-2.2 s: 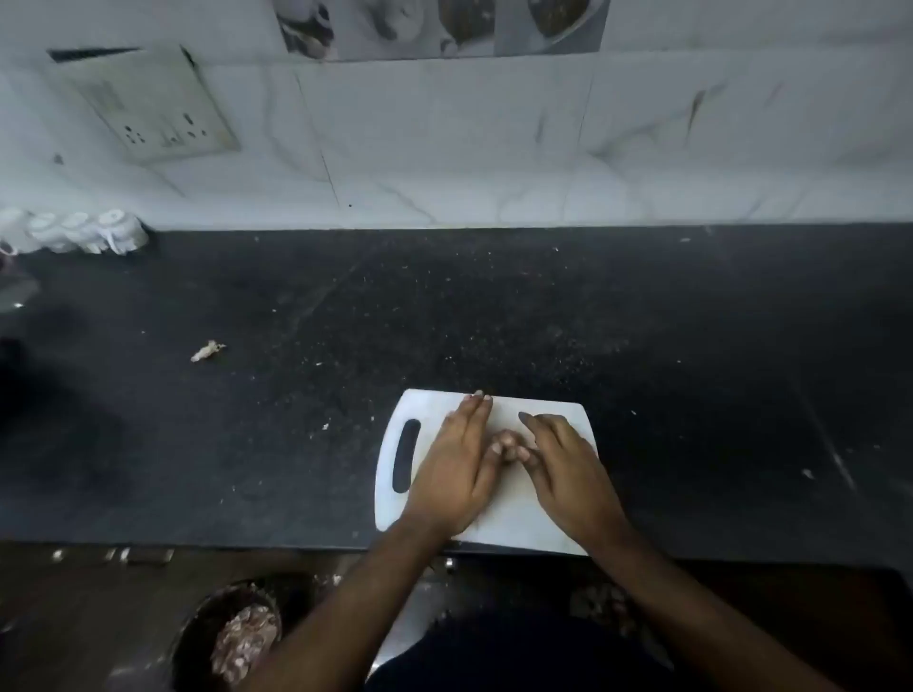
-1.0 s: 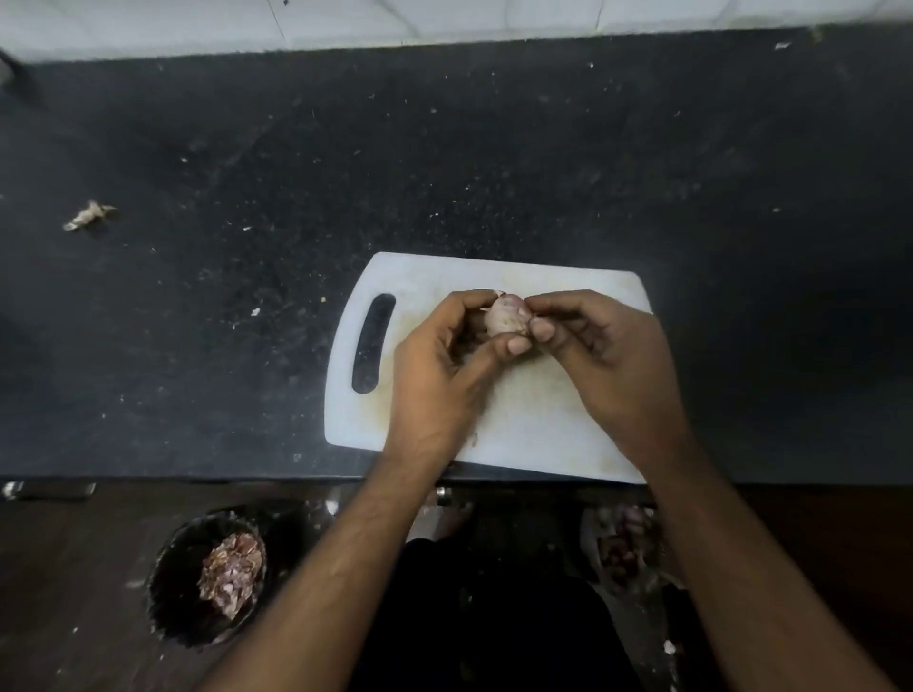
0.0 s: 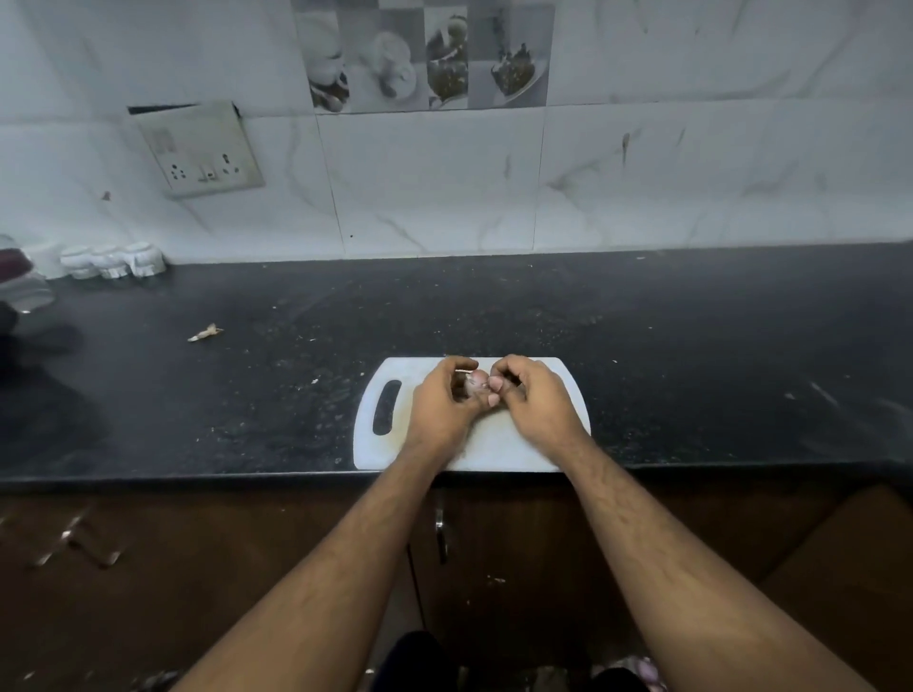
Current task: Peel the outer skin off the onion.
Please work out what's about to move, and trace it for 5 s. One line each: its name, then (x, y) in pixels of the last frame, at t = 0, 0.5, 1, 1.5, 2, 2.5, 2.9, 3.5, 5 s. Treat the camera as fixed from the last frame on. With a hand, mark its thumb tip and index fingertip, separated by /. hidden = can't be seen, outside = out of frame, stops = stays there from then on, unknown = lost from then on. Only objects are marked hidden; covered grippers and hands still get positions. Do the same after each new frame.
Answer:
small red onion: (478, 384) (484, 377) (496, 392) (466, 365) (471, 374) (466, 369) (472, 371) (473, 375) (481, 390)
left hand: (499, 400)/(479, 371) (494, 384)/(485, 359) (501, 402)/(494, 381) (472, 368)/(470, 351) (486, 370)/(474, 362) (459, 364)/(471, 356) (481, 377)/(471, 366) (491, 385)/(470, 375) (514, 400)/(472, 393)
right hand: (494, 379)/(491, 385) (499, 363)/(498, 358) (503, 364)/(506, 378) (504, 361)/(499, 351) (488, 374)/(487, 381) (516, 367)/(506, 370) (491, 370)/(494, 376) (488, 372)/(491, 375) (500, 382)/(494, 384)

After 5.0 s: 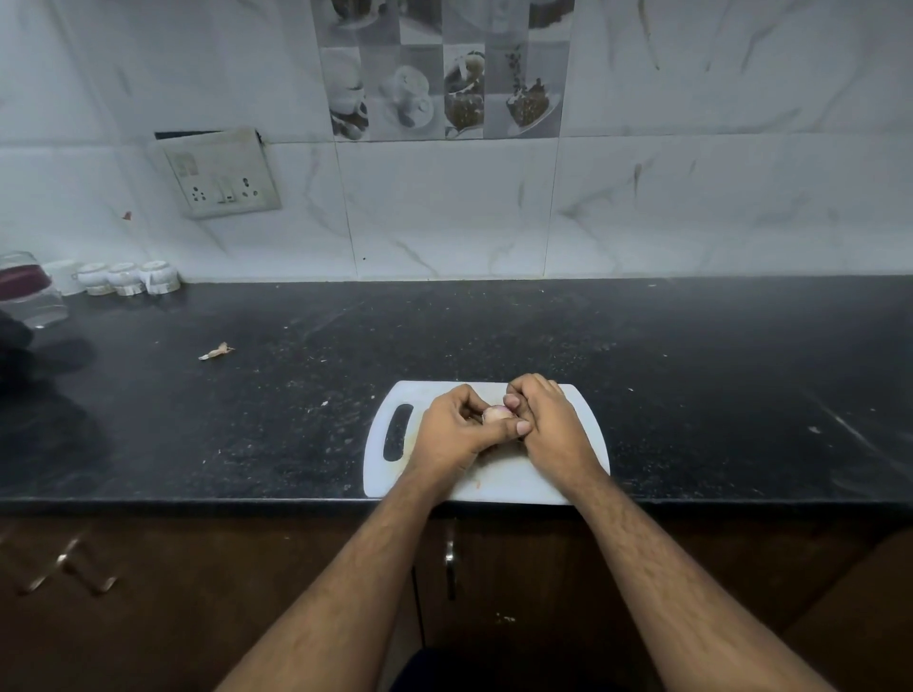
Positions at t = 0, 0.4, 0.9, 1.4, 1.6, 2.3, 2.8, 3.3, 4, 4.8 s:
small red onion: (496, 417) (484, 403) (489, 414) (482, 407) (481, 406) (487, 411) (486, 399) (493, 408) (483, 401) (489, 408)
left hand: (531, 428)/(487, 420) (509, 433)/(479, 407) (516, 439)/(478, 412) (508, 435)/(471, 408) (511, 436)/(470, 408) (506, 424)/(484, 404) (491, 405)/(485, 384) (502, 413)/(492, 391) (495, 406)/(483, 390) (486, 395)/(462, 377)
right hand: (515, 408)/(510, 411) (520, 399)/(506, 389) (503, 400)/(503, 404) (503, 395)/(496, 405) (497, 400)/(497, 408) (508, 398)/(511, 411) (524, 407)/(516, 396) (503, 399)/(505, 401) (520, 390)/(511, 394) (500, 405)/(498, 414)

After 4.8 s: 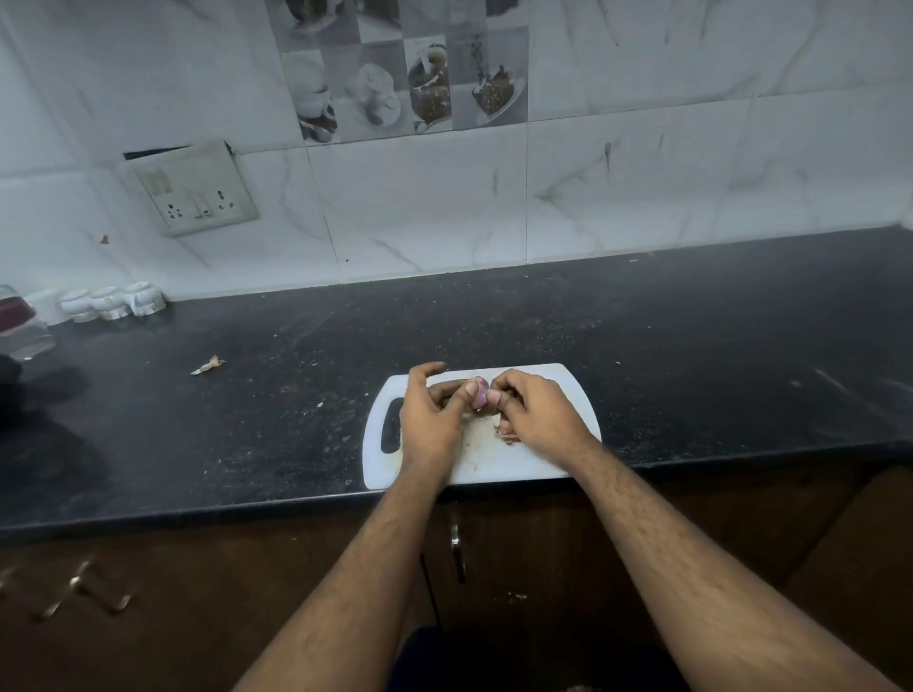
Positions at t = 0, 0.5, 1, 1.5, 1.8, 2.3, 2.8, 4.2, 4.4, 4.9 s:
left hand: (475, 380)/(451, 365) (488, 388)/(485, 373) (495, 395)/(477, 384) (500, 407)/(486, 381) (506, 415)/(485, 386) (494, 409)/(473, 368) (482, 393)/(483, 365) (482, 388)/(477, 366) (485, 395)/(480, 370) (483, 386)/(480, 367)
right hand: (490, 389)/(489, 398) (496, 381)/(493, 391) (497, 377)/(498, 382) (502, 378)/(497, 389) (509, 386)/(498, 391) (494, 379)/(492, 380) (490, 390)/(484, 390) (501, 371)/(501, 385) (492, 381)/(490, 386) (488, 387)/(485, 383)

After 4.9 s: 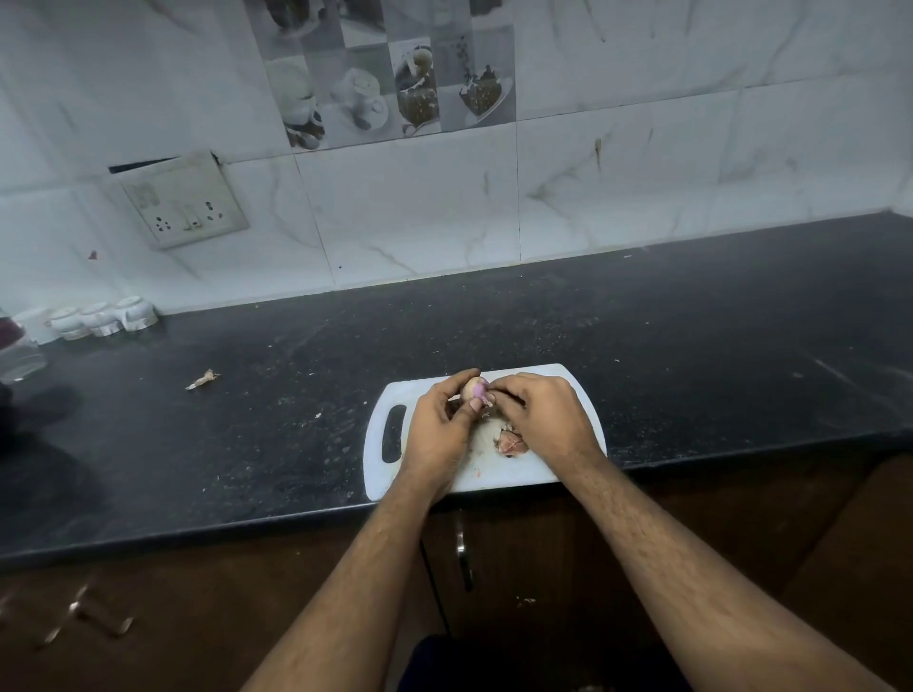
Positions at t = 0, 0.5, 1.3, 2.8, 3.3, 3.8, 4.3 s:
right hand: (488, 392)/(484, 388) (490, 392)/(483, 392) (493, 409)/(503, 409) (491, 395)/(490, 396) (493, 394)/(500, 400) (494, 390)/(501, 396) (518, 378)/(517, 381)

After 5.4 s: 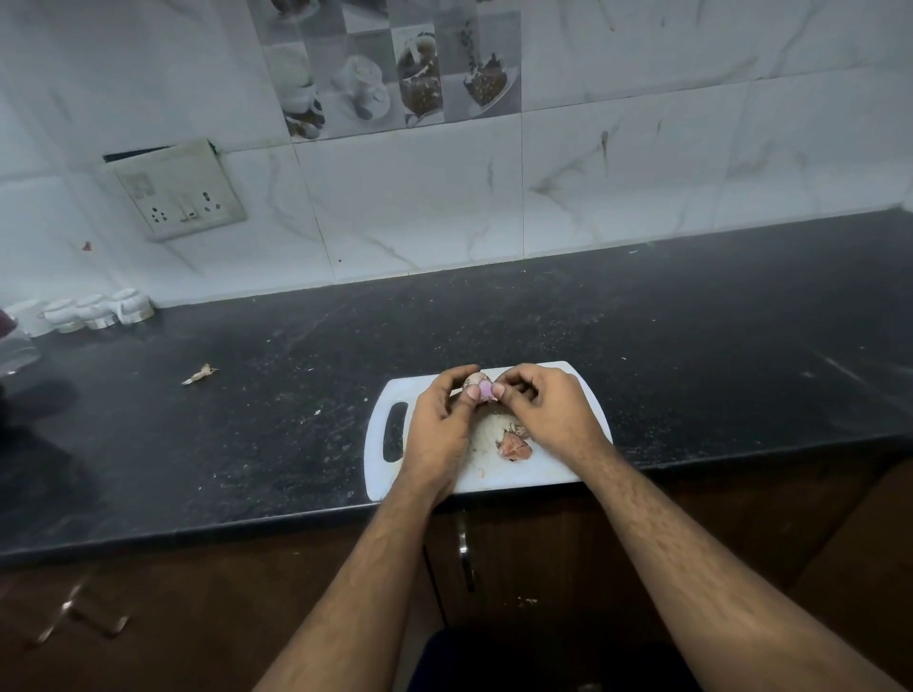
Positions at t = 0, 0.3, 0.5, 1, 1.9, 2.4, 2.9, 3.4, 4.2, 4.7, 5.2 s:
left hand: (478, 382)/(477, 368) (475, 382)/(479, 370) (471, 383)/(479, 369) (464, 386)/(480, 372) (486, 384)/(494, 379) (463, 377)/(477, 373) (476, 384)/(484, 378) (462, 383)/(484, 374) (488, 384)/(493, 377) (479, 381)/(488, 368) (476, 381)/(485, 375)
right hand: (492, 386)/(494, 388) (500, 381)/(496, 388) (502, 381)/(500, 389) (520, 375)/(518, 378) (508, 374)/(521, 403) (504, 378)/(493, 365) (491, 385)/(483, 381) (512, 384)/(503, 384) (499, 376)/(498, 357) (492, 376)/(491, 376) (503, 384)/(493, 378)

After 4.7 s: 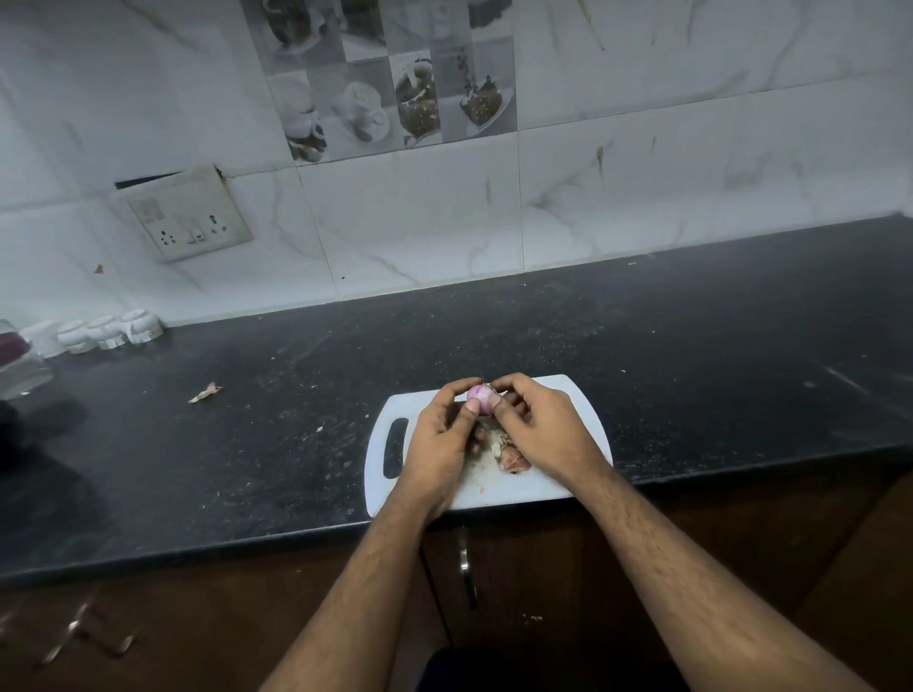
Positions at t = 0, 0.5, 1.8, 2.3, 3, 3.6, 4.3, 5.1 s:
right hand: (490, 391)/(489, 391) (501, 399)/(491, 393) (483, 399)/(486, 381) (503, 395)/(490, 392) (490, 403)/(494, 405) (509, 386)/(494, 374) (509, 399)/(493, 391) (508, 394)/(495, 391)

